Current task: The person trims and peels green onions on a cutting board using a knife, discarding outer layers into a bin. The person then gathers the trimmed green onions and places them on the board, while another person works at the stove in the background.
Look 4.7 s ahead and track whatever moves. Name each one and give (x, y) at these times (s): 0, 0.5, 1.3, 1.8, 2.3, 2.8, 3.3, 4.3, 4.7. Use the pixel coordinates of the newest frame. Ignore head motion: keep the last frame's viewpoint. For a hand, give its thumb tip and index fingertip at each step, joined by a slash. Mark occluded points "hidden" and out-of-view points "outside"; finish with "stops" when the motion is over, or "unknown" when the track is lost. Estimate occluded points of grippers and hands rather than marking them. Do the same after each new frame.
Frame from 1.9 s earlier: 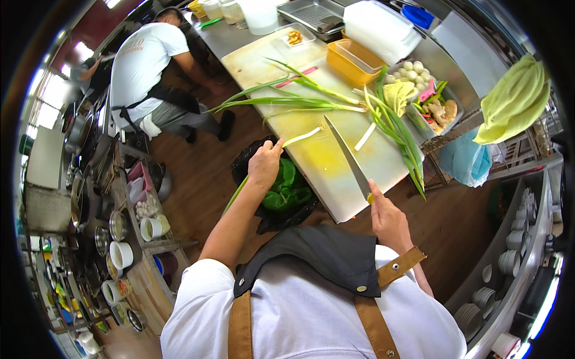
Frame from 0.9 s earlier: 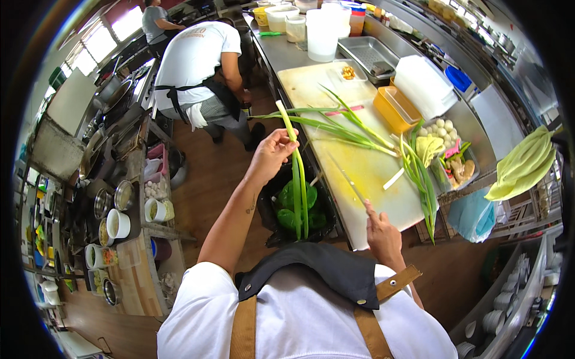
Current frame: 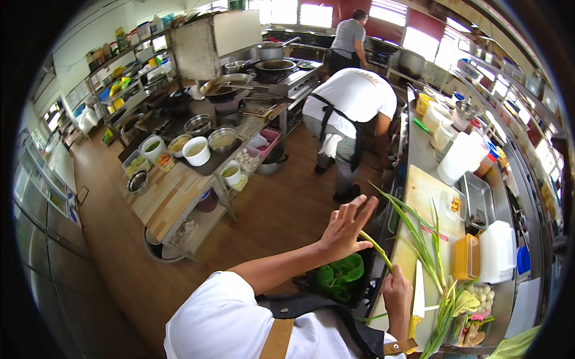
slender green onion: (388, 265) (376, 279) (414, 297) (395, 288) (401, 281) (459, 309) (443, 304) stops
long-leaved green onion: (419, 244) (419, 244) (419, 244) (419, 244) (419, 244) (419, 244) (424, 249) (389, 207) (387, 230)
left hand: (371, 246)/(377, 201) (359, 264)/(362, 259) (349, 255)/(349, 253) (400, 252)/(397, 255) (394, 236)/(395, 242) (350, 242)/(348, 241) (414, 255)/(415, 252) (410, 232)/(415, 227) (413, 248)/(418, 244)
right hand: (390, 275)/(390, 271) (373, 280)/(375, 275) (412, 296)/(411, 291) (398, 279)/(388, 277) (398, 279)/(401, 274) (461, 311)/(462, 309) (446, 308)/(461, 295) (437, 293)/(441, 295) (444, 258)/(424, 251)

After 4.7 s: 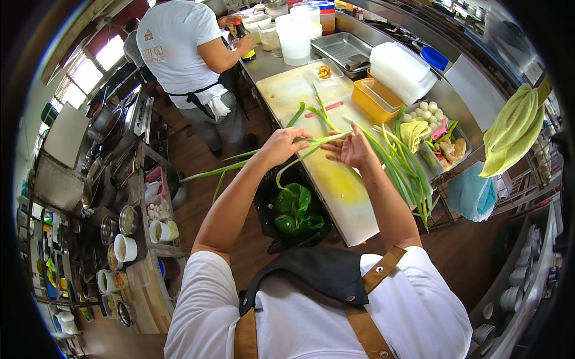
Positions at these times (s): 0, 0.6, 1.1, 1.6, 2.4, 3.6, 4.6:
long-leaved green onion: (268, 154) (262, 158) (221, 183) (236, 176) (243, 175) (309, 185) (287, 176)
left hand: (308, 143)/(310, 135) (272, 138)/(274, 126) (229, 179)/(230, 168) (246, 172)/(246, 162) (248, 172)/(249, 161) (311, 184)/(320, 178) (293, 174)/(296, 168)
right hand: (351, 120)/(329, 131) (284, 134)/(282, 138) (344, 96)/(335, 100) (292, 164)/(298, 163) (317, 142)/(320, 139) (344, 172)/(346, 187) (382, 193)/(378, 175)

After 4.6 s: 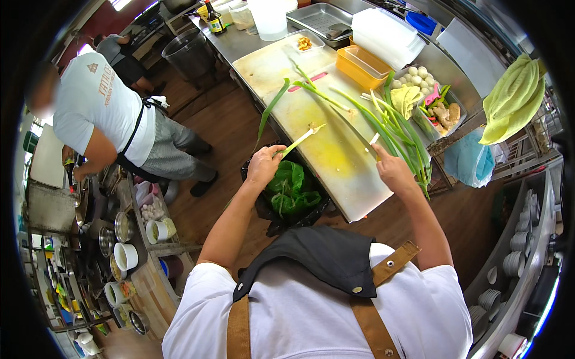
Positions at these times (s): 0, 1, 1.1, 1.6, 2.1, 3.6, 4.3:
yellow-handled chef's knife: (363, 142) (338, 155) (358, 142) (363, 143) (368, 144) (341, 159) (339, 157)
long-leaved green onion: (273, 158) (240, 126) (237, 113) (334, 104) (381, 133) stops
thick green onion with bent leaves: (316, 91) (316, 91) (316, 91) (316, 91) (316, 91) (282, 148) (240, 141)
left hand: (280, 155)/(281, 148) (230, 103)/(245, 98) (221, 88)/(239, 80) (303, 59)/(315, 52) (281, 95)/(276, 82) (299, 147)/(300, 140) (255, 110)/(256, 97)
right hand: (378, 164)/(372, 146) (356, 180)/(347, 161) (368, 167)/(361, 150) (347, 135)/(339, 106) (421, 135)/(421, 116) (360, 188)/(355, 166) (357, 190)/(351, 167)

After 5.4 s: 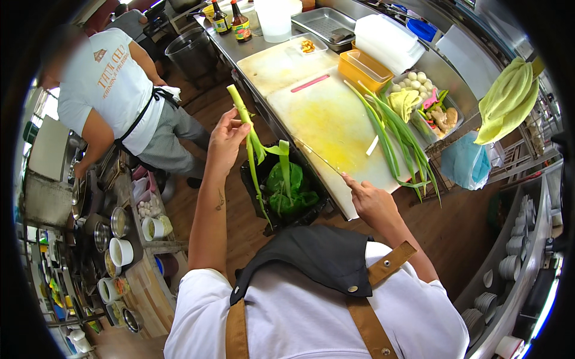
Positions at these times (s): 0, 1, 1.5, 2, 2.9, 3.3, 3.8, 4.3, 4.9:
yellow-handled chef's knife: (331, 166) (377, 152) stops
thick green onion with bent leaves: (251, 135) (294, 137) (313, 121) (342, 91) (335, 100) (326, 93) (330, 80) (324, 75) (325, 92)
left hand: (248, 124)/(243, 108) (265, 107)/(266, 108) (249, 133)/(242, 138) (309, 89)/(304, 82) (270, 135)/(265, 124) (297, 111)/(295, 104) (265, 137)/(260, 131) (285, 109)/(282, 103) (279, 73)/(280, 74)
right hand: (357, 192)/(347, 172) (284, 126)/(274, 123) (296, 110)/(287, 110) (310, 80)/(317, 91) (321, 103)/(321, 99) (317, 107)/(310, 98) (322, 87)/(316, 80) (313, 71)/(308, 72) (319, 83)/(314, 86)

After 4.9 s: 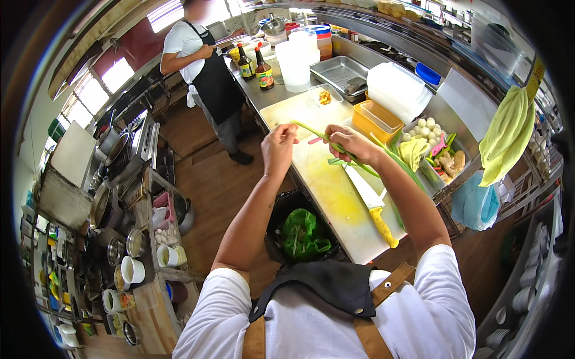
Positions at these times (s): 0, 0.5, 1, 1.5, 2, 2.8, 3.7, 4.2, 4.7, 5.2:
yellow-handled chef's knife: (371, 201) (371, 201) (371, 201) (371, 201) (371, 201) (371, 201) (371, 201) (371, 201) (371, 201) (356, 192)
thick green onion with bent leaves: (337, 146) (333, 156) (314, 162) (354, 133) (322, 95) (240, 175) (274, 222) (269, 198) (221, 211) (221, 219)
left hand: (295, 128)/(296, 129) (300, 144)/(306, 146) (282, 152)/(284, 154) (270, 198)/(266, 201) (309, 153)/(298, 147) (246, 158)/(249, 155) (260, 209)/(278, 208) (242, 189)/(258, 182) (195, 203)/(206, 197) (197, 207)/(211, 204)
right hand: (330, 138)/(326, 142) (323, 156)/(321, 148) (306, 163)/(301, 157) (344, 121)/(336, 125) (320, 90)/(307, 88) (372, 231)/(377, 211) (330, 214)/(323, 196) (319, 221)/(307, 195) (369, 231)/(366, 217) (375, 225)/(378, 206)

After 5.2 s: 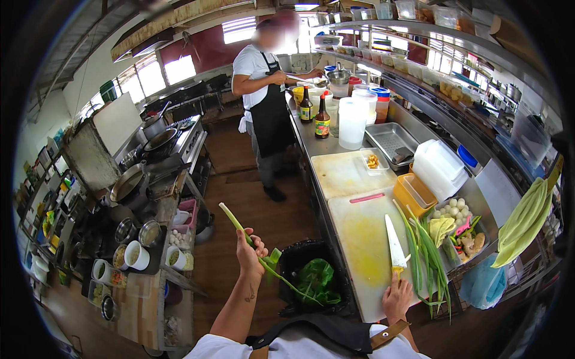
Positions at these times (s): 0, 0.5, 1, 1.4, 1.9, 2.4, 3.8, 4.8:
yellow-handled chef's knife: (396, 257) (383, 231) (385, 223) stops
long-leaved green onion: (414, 251) (414, 251) (414, 251) (417, 238) (380, 260) (362, 259) (261, 243) (273, 271)
thick green onion with bent leaves: (255, 248) (254, 255) (254, 266) (300, 260) (355, 230) (355, 250) (251, 230) (263, 260)
small bunch of trimmed green onions: (433, 258) (433, 258) (433, 258) (433, 258) (433, 258) (433, 258) (433, 258) (425, 247)
left hand: (236, 229)/(250, 231) (238, 233)/(251, 233) (244, 251)/(254, 250) (296, 245)/(303, 235) (355, 218)/(359, 219) (353, 237)/(351, 220) (248, 214)/(244, 214) (269, 245)/(268, 243)
right hand: (390, 290)/(397, 273) (379, 241)/(380, 232) (400, 219)/(401, 215) (407, 204)/(410, 201) (370, 235)/(371, 228) (348, 220)/(349, 211) (401, 246)/(406, 241) (423, 225)/(427, 216)

